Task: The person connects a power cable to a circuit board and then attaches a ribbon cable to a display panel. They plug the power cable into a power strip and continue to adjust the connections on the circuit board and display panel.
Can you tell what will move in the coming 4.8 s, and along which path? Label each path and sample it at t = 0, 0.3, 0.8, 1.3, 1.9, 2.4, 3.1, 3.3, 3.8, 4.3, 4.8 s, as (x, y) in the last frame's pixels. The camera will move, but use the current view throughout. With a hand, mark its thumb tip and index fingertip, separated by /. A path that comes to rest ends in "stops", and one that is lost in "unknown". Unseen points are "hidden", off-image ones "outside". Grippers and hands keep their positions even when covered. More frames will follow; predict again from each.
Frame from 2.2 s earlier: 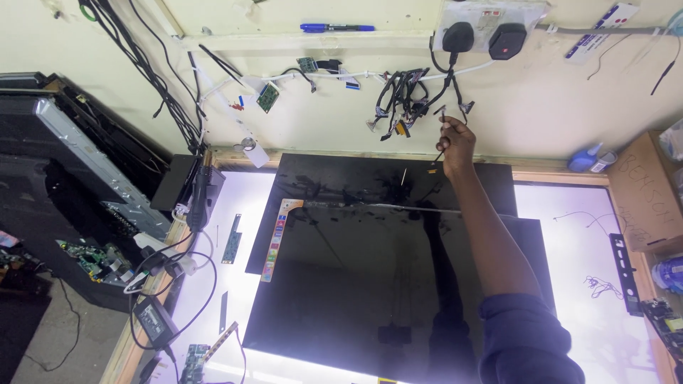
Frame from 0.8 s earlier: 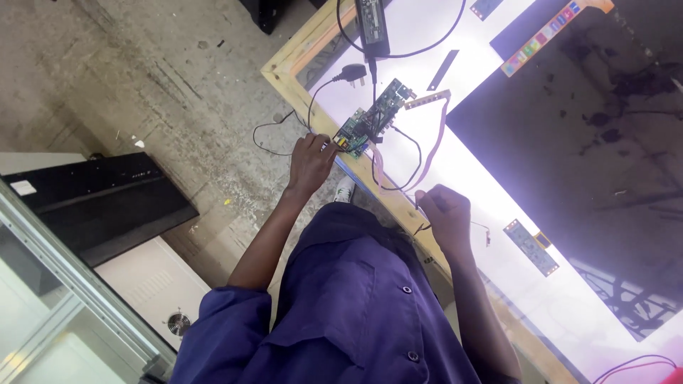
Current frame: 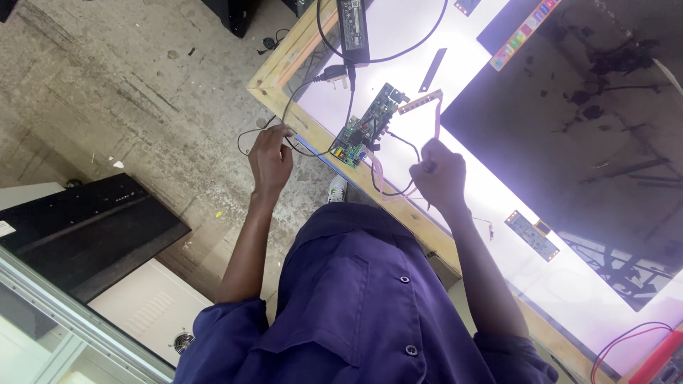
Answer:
green controller circuit board: (369, 125) (371, 121) (368, 121) (366, 124) (365, 126) (368, 124) (374, 128) (382, 141) (396, 154) stops
short black cable with yellow ribbon end: (429, 181) (423, 167) (418, 156) (418, 148) (419, 139) (425, 144) (507, 234) (486, 245) (475, 243) (488, 250) (492, 238)
black display cable with silver connector: (412, 171) (412, 171) (404, 180) (403, 177) (402, 181) (402, 149) (458, 189) (463, 192) (471, 197) (481, 198) (455, 170)
button strip with pink ribbon cable: (419, 101) (419, 101) (419, 101) (419, 101) (419, 101) (405, 100) (499, 202) (499, 212) (492, 211) stops
left hand: (282, 143)/(293, 136) (338, 141)/(347, 135) (357, 138)/(348, 135) (356, 137)/(340, 121) (355, 135)/(339, 112) (354, 137)/(340, 115) (356, 153)/(363, 137) (363, 166)/(369, 154) (453, 217)/(460, 205) (480, 188)/(485, 184) (471, 158)/(473, 154)
right hand: (423, 166)/(427, 166) (395, 122)/(385, 122) (367, 113)/(371, 120) (368, 110)/(371, 121) (370, 112)/(369, 119) (402, 90)/(408, 104) (587, 222)/(561, 239) (553, 234)/(542, 245) (491, 214)/(471, 219) (522, 224)/(504, 203) (513, 213)/(505, 202)

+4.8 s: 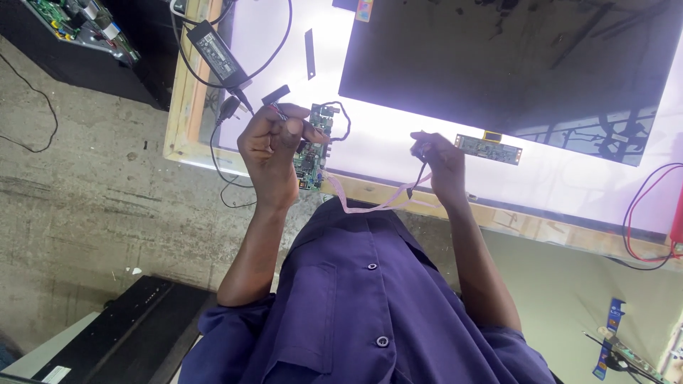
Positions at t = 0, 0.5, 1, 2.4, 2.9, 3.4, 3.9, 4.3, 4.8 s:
short black cable with yellow ribbon end: (419, 173) (438, 188) (445, 198) (330, 178) (319, 165) (313, 139) (317, 137) stops
black display cable with silver connector: (336, 133) (302, 120) (311, 18) stops
left hand: (293, 122)/(306, 116) (204, 81)/(222, 61) (192, 41)/(192, 23) (306, 174)/(302, 165) (298, 157)/(297, 155) (281, 156)/(284, 147) (267, 167)/(275, 161) (265, 173)/(272, 167) (265, 176)/(271, 170)
right hand: (425, 141)/(413, 135) (455, 141)/(442, 132) (441, 143)/(431, 134) (313, 177)/(317, 161) (314, 162)/(314, 147) (308, 148)/(305, 130) (311, 141)/(308, 124) stops

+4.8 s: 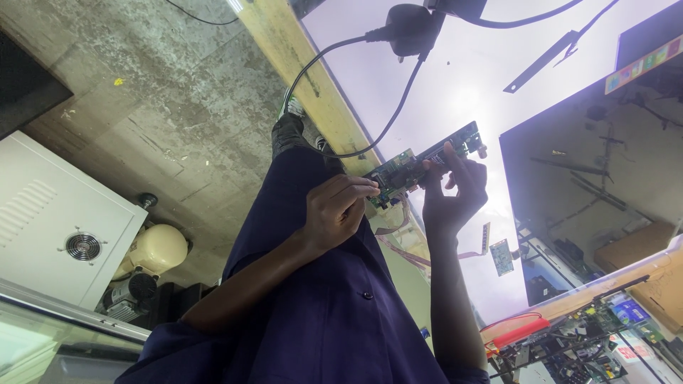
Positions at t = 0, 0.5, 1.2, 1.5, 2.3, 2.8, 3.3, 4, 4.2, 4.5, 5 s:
green controller circuit board: (418, 167) (419, 168) (417, 169) (415, 168) (413, 166) (414, 169) (413, 173) (446, 198) (449, 199) (444, 190) (437, 200)
short black cable with yellow ribbon end: (439, 169) (446, 167) (451, 174) (452, 172) (455, 169) (445, 163) (442, 164) (470, 207) (470, 221) (488, 233) (494, 257)
left hand: (363, 186)/(380, 189) (357, 186)/(374, 189) (363, 195)/(379, 200) (361, 192)/(377, 198) (356, 195)/(371, 200) (347, 197)/(365, 204) (368, 210)/(384, 216) (373, 213)/(396, 197) (384, 215)/(404, 203) (409, 201)/(419, 191) (409, 219)/(405, 212)
right hand: (427, 159)/(449, 145) (432, 161)/(454, 147) (433, 162)/(452, 152) (432, 163)/(449, 149) (430, 159)/(445, 148) (449, 154)/(445, 161) (455, 158)/(453, 169) (458, 228)/(475, 202) (458, 248)/(477, 220) (472, 262)/(489, 243) (494, 275)/(496, 265)

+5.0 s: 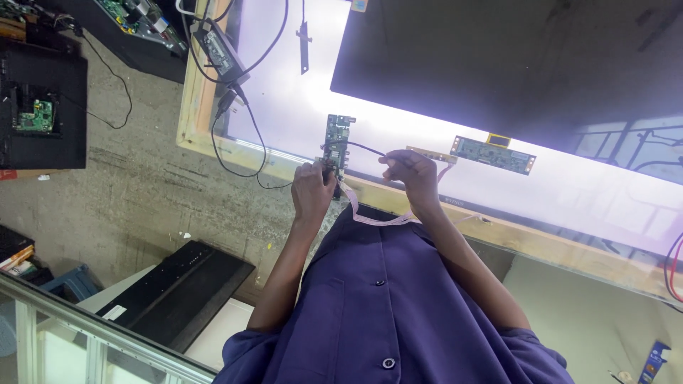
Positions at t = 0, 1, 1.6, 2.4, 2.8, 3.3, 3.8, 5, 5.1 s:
green controller circuit board: (336, 151) (346, 170) (352, 177) (451, 215) (455, 221) stops
short black cable with yellow ribbon end: (366, 148) (367, 154) (372, 157) (448, 177) (475, 175) (478, 183) (469, 191) stops
button strip with pink ribbon cable: (431, 155) (433, 162) (539, 209) outside stops
left hand: (332, 177)/(323, 173) (350, 190)/(340, 192) (354, 205)/(350, 196) (467, 234)/(456, 236) (484, 181)/(473, 170) (480, 172)/(481, 166) (485, 176)/(486, 169) (476, 164)/(473, 160) (478, 162)/(473, 161)
right hand: (390, 161)/(388, 153) (431, 182)/(442, 179) (524, 238)/(524, 240) (676, 241)/outside (497, 186)/(496, 180) (488, 183)/(483, 172) (485, 179)/(481, 179) (492, 174)/(493, 174) (493, 174)/(493, 174)

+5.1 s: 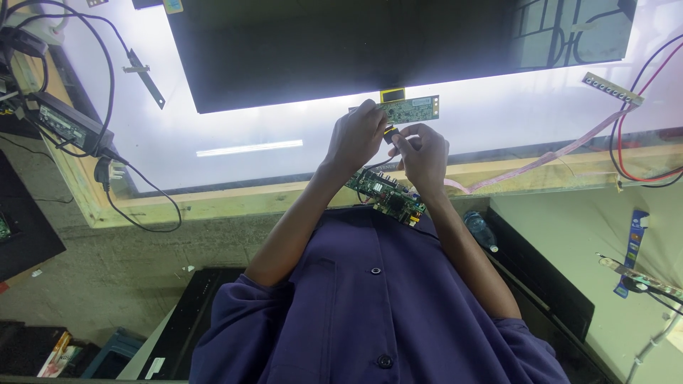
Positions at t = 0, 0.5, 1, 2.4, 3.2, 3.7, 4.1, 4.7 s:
left hand: (384, 124)/(380, 124) (379, 126)/(380, 123) (381, 133)/(383, 121) (383, 131)/(386, 123) (382, 129)/(385, 122) (380, 129)/(384, 123) (381, 129)/(385, 126) (373, 136)/(384, 128)

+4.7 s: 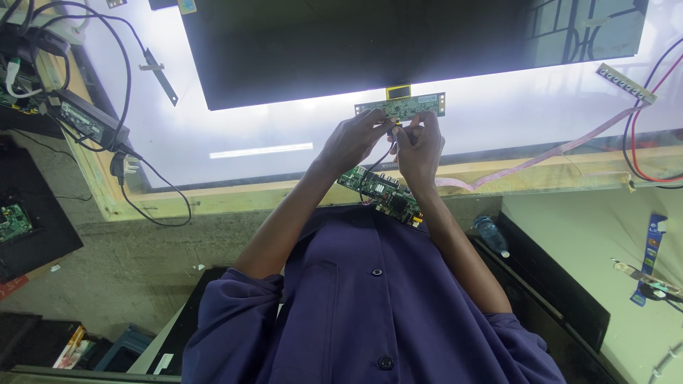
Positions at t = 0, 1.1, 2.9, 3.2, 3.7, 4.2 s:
left hand: (377, 134)/(388, 125) (337, 148)/(346, 134) (268, 180)/(271, 177) (276, 183)/(281, 180) (258, 198)/(265, 194) (256, 216)/(261, 212)
right hand: (398, 127)/(408, 124) (478, 161)/(475, 158) unknown

